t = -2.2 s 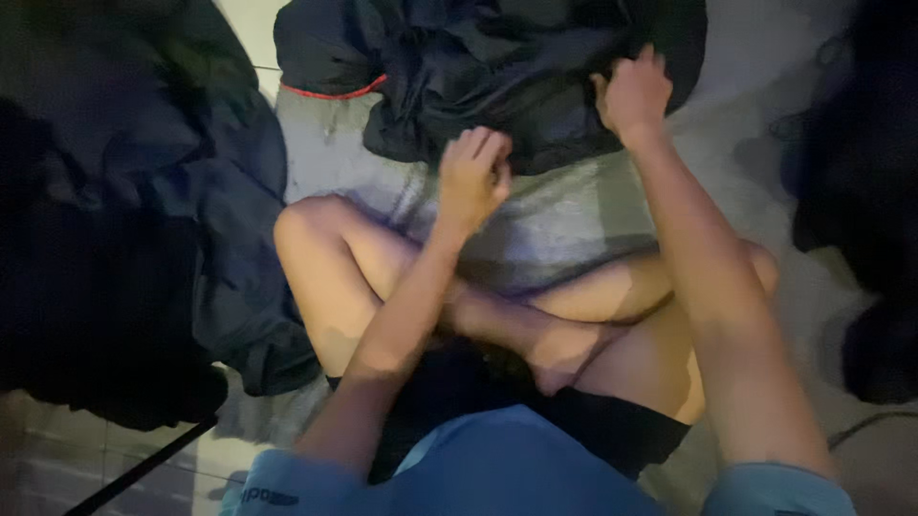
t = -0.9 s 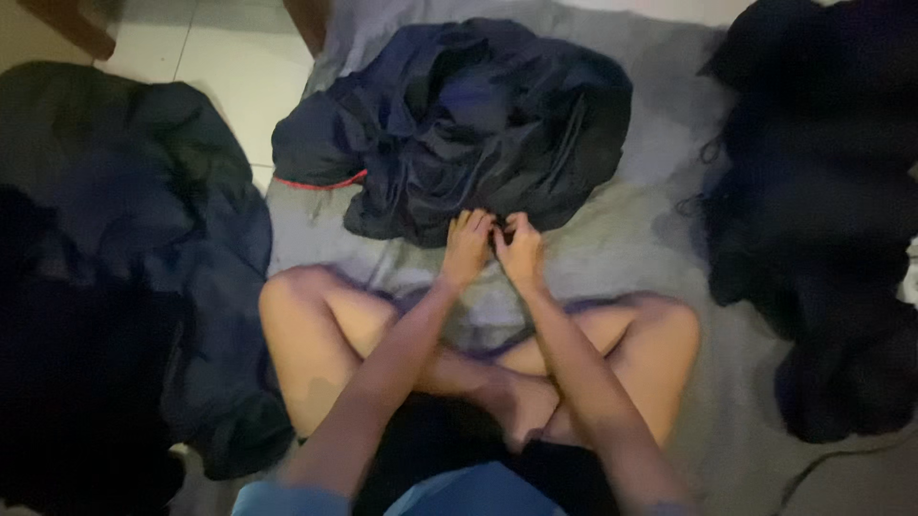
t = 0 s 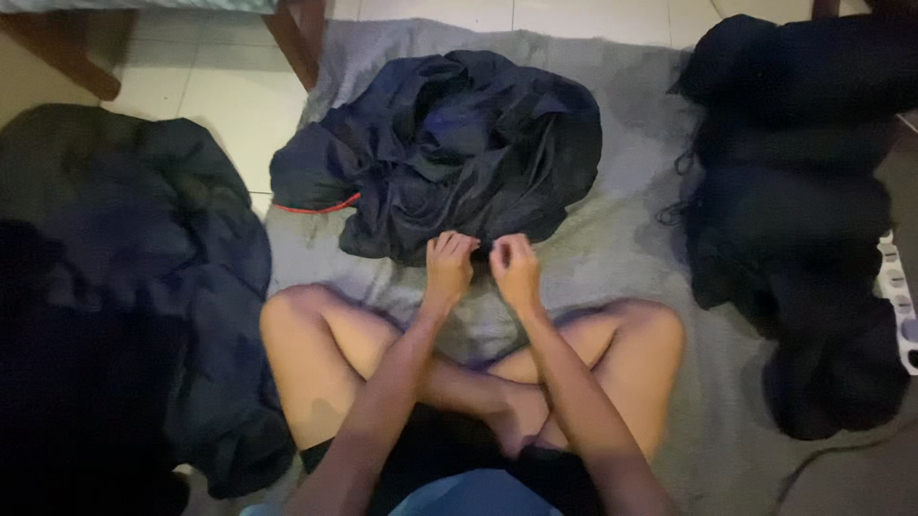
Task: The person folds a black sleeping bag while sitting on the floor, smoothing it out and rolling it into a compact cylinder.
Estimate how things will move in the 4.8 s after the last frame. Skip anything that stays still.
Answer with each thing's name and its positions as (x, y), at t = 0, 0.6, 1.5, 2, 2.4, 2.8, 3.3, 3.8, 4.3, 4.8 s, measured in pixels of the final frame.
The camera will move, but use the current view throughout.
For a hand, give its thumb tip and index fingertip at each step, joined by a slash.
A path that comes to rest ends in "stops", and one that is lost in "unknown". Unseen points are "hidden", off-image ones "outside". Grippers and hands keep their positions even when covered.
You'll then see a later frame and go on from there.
black sleeping bag with red trim: (450, 155) (450, 164) (453, 162) (448, 164) (448, 164) (448, 159) (449, 150) (503, 159) (491, 160) (493, 163)
left hand: (470, 244)/(477, 243) (492, 252)/(496, 245) (490, 255)/(494, 246) (474, 250)/(481, 243) (499, 258)/(503, 236) (456, 223)/(468, 223) (468, 204)/(466, 183) (471, 166)/(477, 158) (469, 239)/(472, 230) (494, 249)/(499, 231)
right hand: (502, 240)/(502, 241) (498, 248)/(500, 249) (498, 248)/(500, 254) (515, 237)/(516, 243) (510, 241)/(512, 245) (541, 228)/(540, 231) (523, 221)/(525, 229) (520, 242)/(521, 247) (517, 242)/(514, 237) (547, 221)/(576, 202)

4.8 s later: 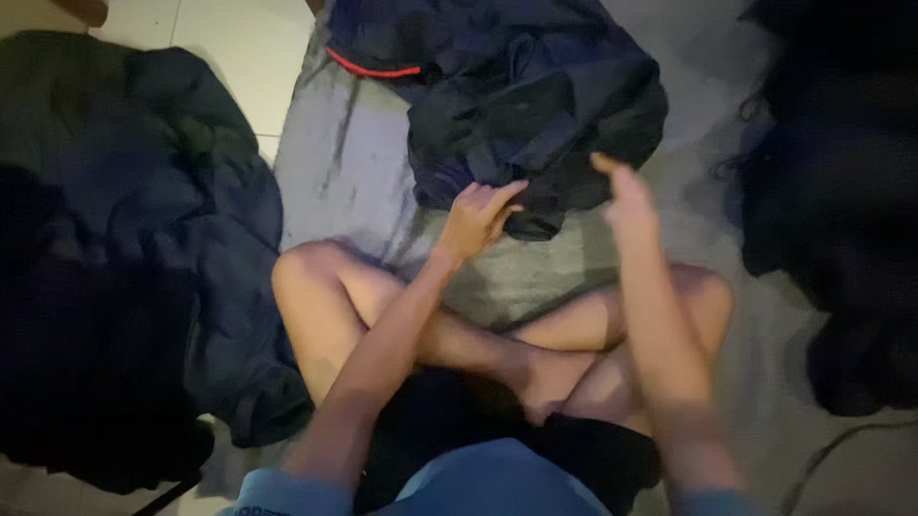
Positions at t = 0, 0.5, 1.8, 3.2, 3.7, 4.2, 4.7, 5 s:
black sleeping bag with red trim: (524, 103) (513, 95) (522, 115) (520, 122) (510, 124) (498, 136) (493, 137) (485, 137)
left hand: (519, 205)/(526, 184) (480, 171)/(481, 164) (502, 200)/(507, 198) (473, 191)/(477, 193) (525, 203)/(535, 196) (383, 167)/(392, 164) (515, 191)/(517, 188) (448, 192)/(462, 197)
right hand: (578, 173)/(613, 152) (562, 103)/(587, 83) (520, 207)/(528, 185) (617, 176)/(612, 181) (544, 201)/(545, 205) (546, 188)/(542, 192) (533, 195)/(532, 199) (568, 154)/(593, 137)

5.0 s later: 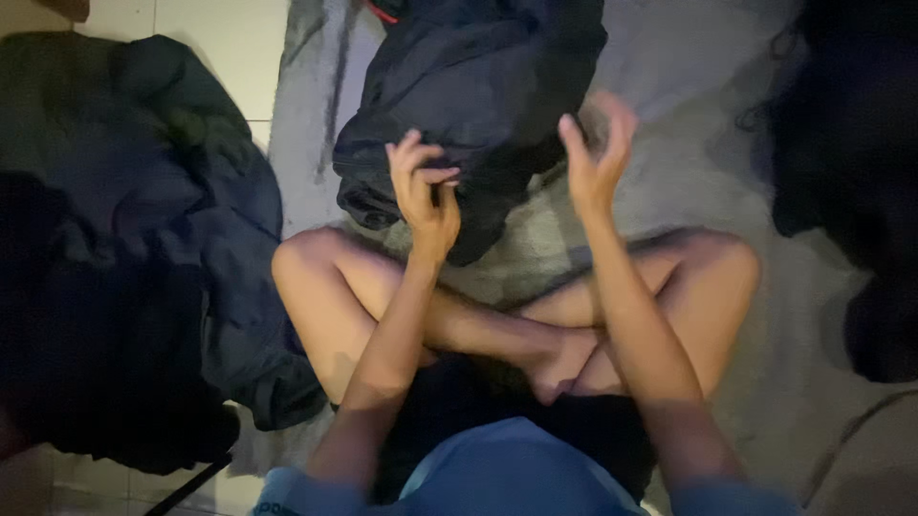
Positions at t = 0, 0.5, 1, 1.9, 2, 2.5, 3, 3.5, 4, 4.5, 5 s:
black sleeping bag with red trim: (470, 107) (483, 72) (562, 76) (553, 79) (551, 83) (556, 91) (564, 91) (553, 96) (567, 101) (560, 108) (558, 105)
left hand: (435, 172)/(450, 176) (385, 101)/(394, 113) (450, 150)/(446, 152) (505, 164)/(516, 149) (524, 162)/(526, 156) (515, 156)/(519, 156) (517, 166)/(521, 165) (509, 170)/(512, 168) (525, 173)/(533, 168) (529, 173)/(530, 168) (529, 175)/(525, 178)
right hand: (568, 117)/(595, 95) outside (582, 101)/(602, 43) (571, 126)/(578, 121) (580, 150)/(586, 156) (529, 168)/(540, 161) (526, 175)/(527, 174) (522, 174)/(526, 175) (539, 175)/(548, 178) (551, 177)/(551, 183) (571, 169)/(551, 131)

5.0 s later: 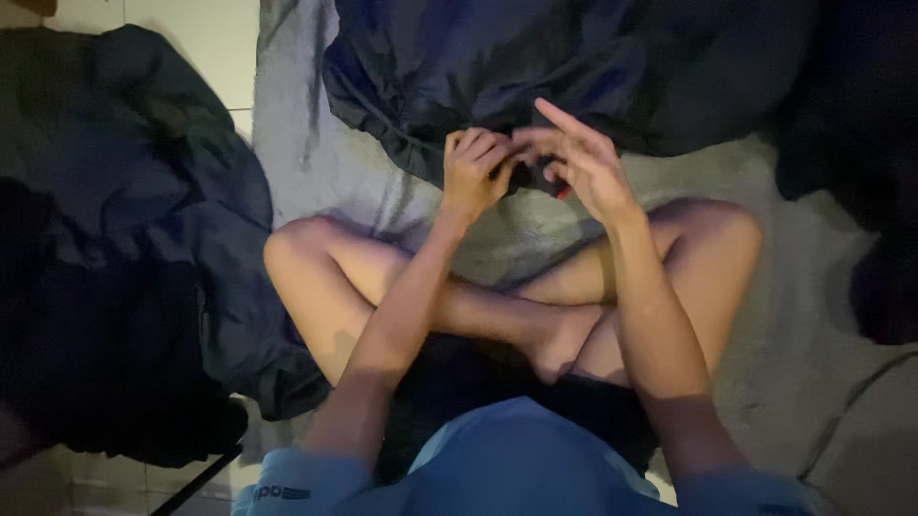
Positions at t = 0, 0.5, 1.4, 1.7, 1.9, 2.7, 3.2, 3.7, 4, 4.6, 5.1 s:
black sleeping bag with red trim: (545, 75) (543, 78) (541, 79) (543, 78) (544, 83) (543, 81) (544, 81) (548, 80) (560, 69) (582, 70) (547, 177)
left hand: (518, 151)/(514, 155) (523, 152)/(523, 151) (498, 137)/(507, 139) (511, 137)/(513, 134) (511, 138)/(510, 134) (514, 139)/(515, 136) (514, 140)/(514, 138) (514, 145)/(522, 142) (537, 160)/(517, 128) (491, 165)/(512, 150) (408, 268)/(394, 275)
right hand: (560, 143)/(538, 104) (529, 154)/(538, 152) (574, 144)/(569, 142) (565, 146)/(565, 137) (538, 140)/(552, 149) (523, 144)/(560, 149) (525, 155)/(543, 153) (529, 151)/(548, 139) (597, 121)/(617, 99) (702, 44)/(766, 36) (449, 130)/(423, 81)

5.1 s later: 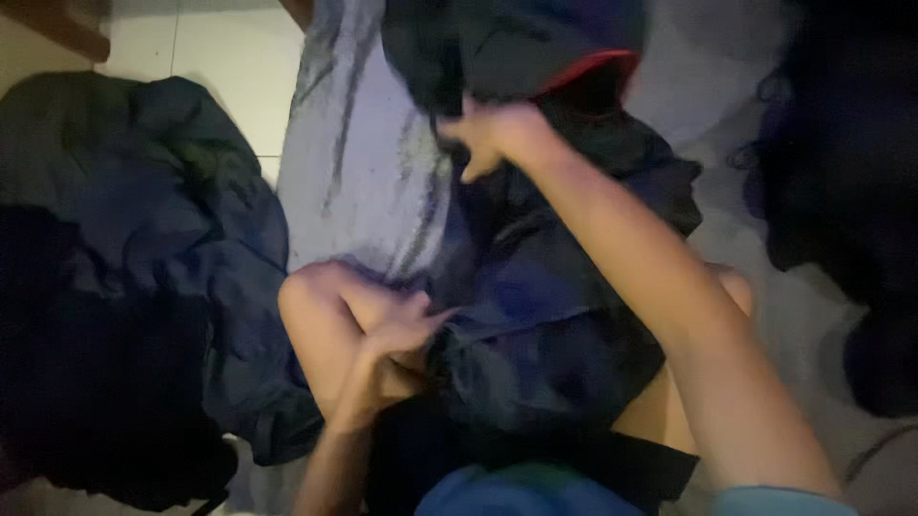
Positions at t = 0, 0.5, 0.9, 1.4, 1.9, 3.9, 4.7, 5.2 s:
black sleeping bag with red trim: (552, 229) (526, 226) (518, 222) (506, 217) (518, 215) (518, 187) (523, 206) (521, 206)
left hand: (412, 307)/(397, 313) (461, 159)/(420, 131) (406, 152)/(412, 135) (383, 93)/(353, 88) (374, 107)/(360, 64) (394, 50)/(414, 38) (402, 64)/(416, 53) (419, 58)/(419, 13)
right hand: (464, 180)/(442, 134) (559, 275)/(566, 273) (581, 128)/(604, 100) (615, 106)/(636, 73) (626, 138)/(643, 111) outside (608, 41)/(601, 27) (607, 41)/(613, 16)

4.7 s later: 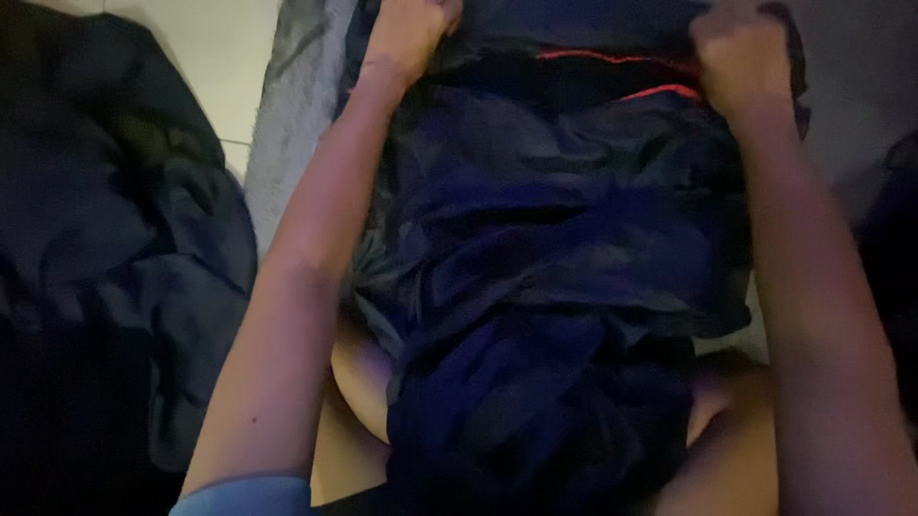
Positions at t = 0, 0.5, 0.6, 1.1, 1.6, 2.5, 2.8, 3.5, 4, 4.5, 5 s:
black sleeping bag with red trim: (556, 251) (554, 249) (551, 243) (549, 255) (554, 262) (545, 260) (546, 257) (548, 272) stops
left hand: (426, 47)/(447, 36) (449, 41)/outside (447, 41)/(459, 1) (466, 58)/(464, 13) (543, 91)/(514, 99) (399, 56)/(388, 67) (424, 57)/(414, 3) (423, 130)/(431, 107) (492, 85)/(456, 93) (662, 162)/(672, 129) (684, 163)/(664, 142)
right hand: (707, 57)/(702, 35) (704, 56)/(721, 23) (708, 49)/(715, 11) (664, 87)/(681, 74) (658, 101)/(672, 132) (750, 58)/(745, 75) (711, 79)/(729, 35) (702, 142)/(714, 117) (733, 132)/(738, 125) (706, 134)/(709, 141) (759, 150)/(782, 151)

